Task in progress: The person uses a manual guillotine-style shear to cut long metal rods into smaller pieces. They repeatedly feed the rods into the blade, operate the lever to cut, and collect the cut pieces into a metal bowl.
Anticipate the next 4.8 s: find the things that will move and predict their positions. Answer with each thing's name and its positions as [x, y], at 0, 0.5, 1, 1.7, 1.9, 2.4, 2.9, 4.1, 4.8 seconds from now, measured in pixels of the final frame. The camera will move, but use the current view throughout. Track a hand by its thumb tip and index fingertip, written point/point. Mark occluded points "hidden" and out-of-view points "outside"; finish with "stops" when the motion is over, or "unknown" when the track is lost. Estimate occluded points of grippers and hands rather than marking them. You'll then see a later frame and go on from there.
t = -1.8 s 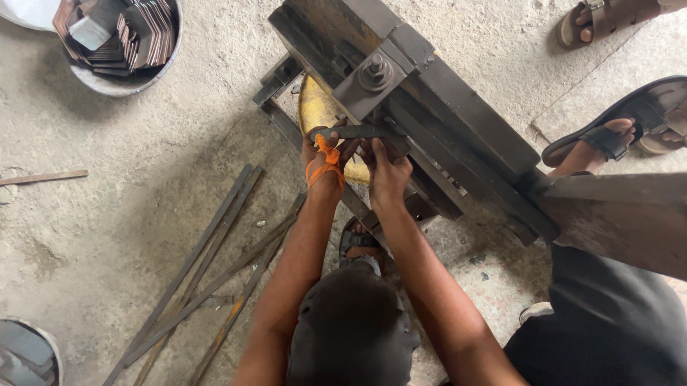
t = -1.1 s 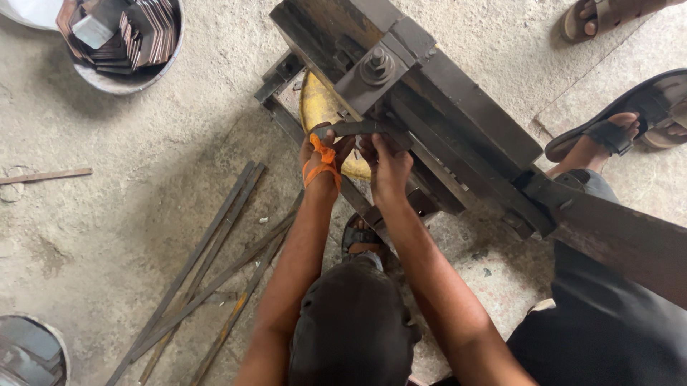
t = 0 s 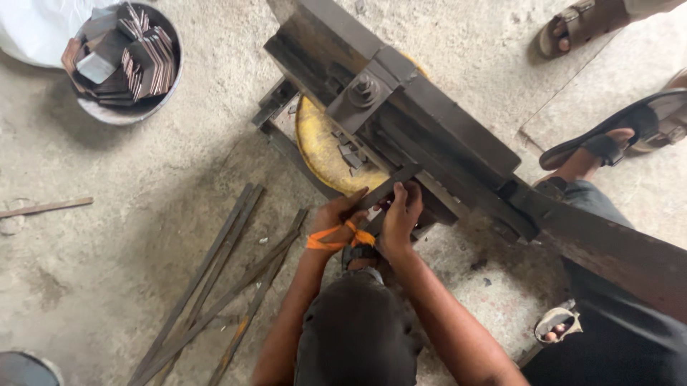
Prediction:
short flat metal strip: [384, 189] [375, 176] [373, 174] [372, 173] [372, 173] [388, 172] [390, 172] [389, 181] [393, 179]
left hand: [364, 216]/[363, 189] [376, 191]/[370, 164] [375, 185]/[366, 160] [374, 184]/[366, 161] [372, 186]/[367, 166] [364, 169]/[363, 165] [363, 170]/[366, 167] [364, 190]/[365, 179] [368, 188]/[368, 181]
right hand: [399, 184]/[395, 185] [386, 180]/[388, 170] [383, 174]/[386, 164] [379, 174]/[378, 169] [378, 177]/[377, 172] [385, 179]/[385, 176] [397, 181]/[395, 178] [378, 192]/[382, 189] [382, 192]/[384, 187]

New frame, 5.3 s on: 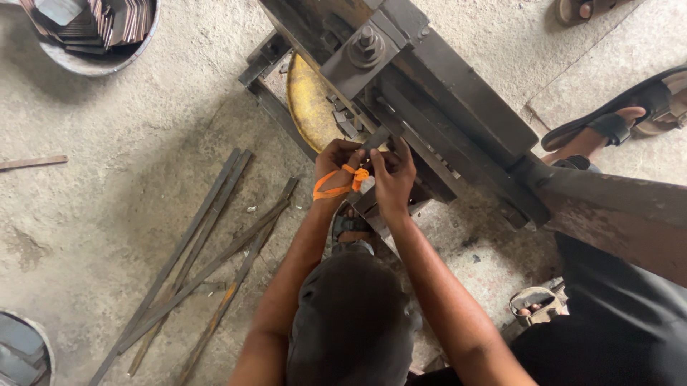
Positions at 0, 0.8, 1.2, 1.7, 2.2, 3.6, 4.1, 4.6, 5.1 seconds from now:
short flat metal strip: [375, 142] [371, 137] [369, 134] [370, 133] [376, 141] [369, 111] [370, 107] [371, 119] hidden
left hand: [362, 152]/[361, 148] [359, 149]/[357, 146] [357, 146]/[355, 145] [358, 144]/[355, 144] [362, 151]/[360, 147] [370, 112]/[368, 115] [368, 113]/[368, 114] [370, 114]/[368, 115] [331, 148]/[305, 122]
right hand: [375, 151]/[393, 134] [372, 146]/[381, 133] [370, 144]/[380, 129] [371, 145]/[370, 140] [374, 152]/[374, 149] [380, 146]/[383, 123] [380, 150]/[383, 124] [378, 159]/[375, 135] [369, 167]/[362, 157]

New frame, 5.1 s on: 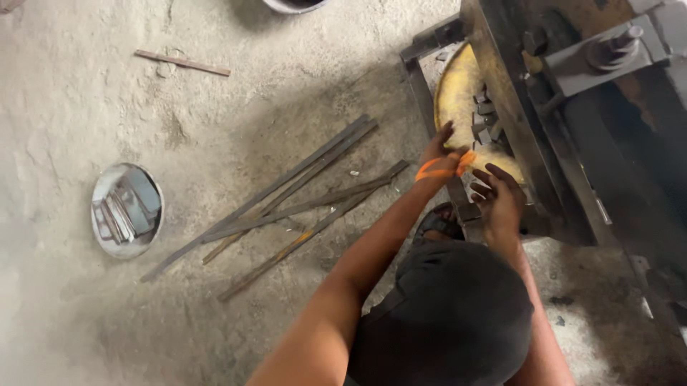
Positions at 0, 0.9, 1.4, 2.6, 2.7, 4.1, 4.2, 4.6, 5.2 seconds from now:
long flat metal strip: [297, 208] [288, 219] [372, 220] [413, 172] [407, 157] [417, 82] [413, 81] [399, 76] [400, 127]
left hand: [470, 144]/[453, 110] [349, 199]/[346, 189] [438, 204]/[439, 192] [374, 156]/[381, 148] [381, 148]/[381, 134] [397, 89]/[364, 72] [395, 89]/[362, 72] [390, 87]/[359, 71] [369, 131]/[361, 122]
right hand: [494, 179]/[489, 167] [493, 184]/[485, 175] [470, 184]/[474, 177] [529, 185]/[524, 181] [531, 185]/[525, 181] [517, 133]/[513, 129] [518, 133]/[514, 129] [518, 131]/[515, 128] [502, 135]/[490, 134]

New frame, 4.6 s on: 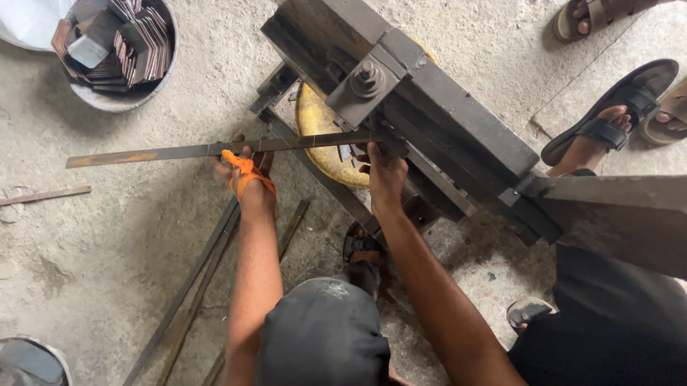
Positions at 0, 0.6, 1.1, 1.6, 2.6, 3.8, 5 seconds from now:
long flat metal strip: [231, 148] [259, 189] [292, 225] [300, 261] [296, 256] [302, 200] [256, 144]
left hand: [247, 149]/[212, 144] [249, 194]/[240, 187] [261, 255]/[255, 231] [277, 295]/[275, 271] [283, 288]/[275, 264] [263, 221]/[264, 205] [251, 154]/[244, 140]
right hand: [370, 144]/[368, 142] [359, 153]/[351, 155] [381, 173]/[376, 175] [384, 170]/[378, 153] [379, 157]/[373, 157] [384, 180]/[381, 177] [370, 143]/[369, 139]

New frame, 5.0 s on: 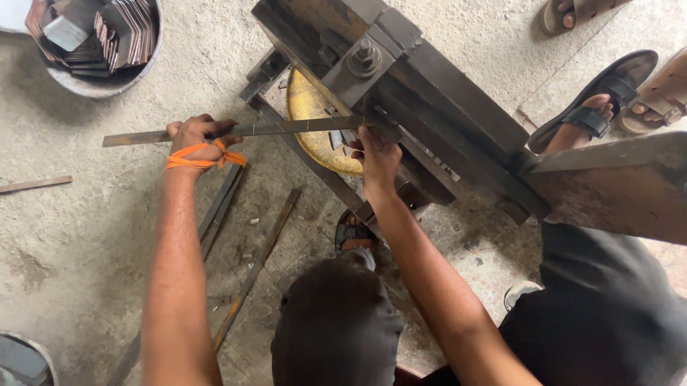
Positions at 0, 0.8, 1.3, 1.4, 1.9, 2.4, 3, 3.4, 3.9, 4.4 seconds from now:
long flat metal strip: [247, 130] [230, 128] [236, 136] [239, 149] [289, 226] [296, 221] [298, 221] [300, 221] [303, 220] [296, 168]
left hand: [242, 140]/[234, 127] [239, 136]/[229, 121] [239, 145]/[234, 130] [240, 157]/[239, 142] [288, 243]/[282, 223] [306, 226]/[299, 205] [311, 222]/[304, 201] [311, 222]/[303, 201] [313, 227]/[307, 204] [290, 180]/[288, 164]
right hand: [362, 129]/[361, 126] [357, 123]/[352, 124] [357, 123]/[354, 123] [357, 127]/[355, 127] [371, 153]/[374, 152] [376, 149]/[378, 136] [370, 142]/[374, 131] [371, 140]/[378, 128] [374, 139]/[375, 132] [378, 152]/[387, 143]

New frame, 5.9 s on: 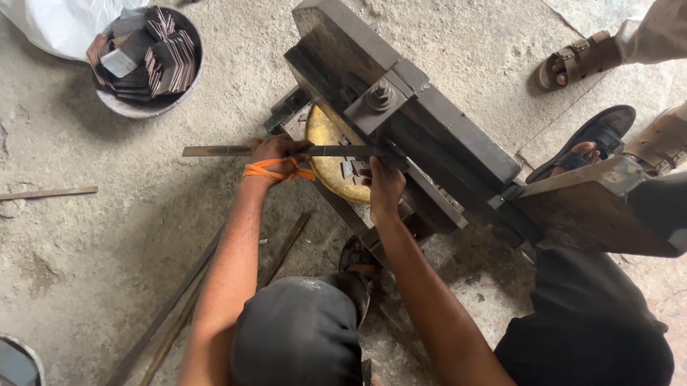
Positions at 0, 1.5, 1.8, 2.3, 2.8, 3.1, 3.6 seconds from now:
long flat metal strip: [292, 151] [319, 242] [321, 242] [320, 244] [317, 234] [319, 236] [322, 176]
left hand: [309, 157]/[308, 145] [299, 277]/[302, 246] [304, 273]/[307, 243] [313, 269]/[309, 244] [304, 270]/[304, 243] [301, 269]/[300, 243] [288, 185]/[288, 169]
right hand: [372, 159]/[371, 159] [392, 178]/[388, 174] [389, 175]/[387, 170] [388, 172]/[385, 169] [386, 174]/[381, 171] [376, 181]/[374, 178] [380, 181]/[381, 177]

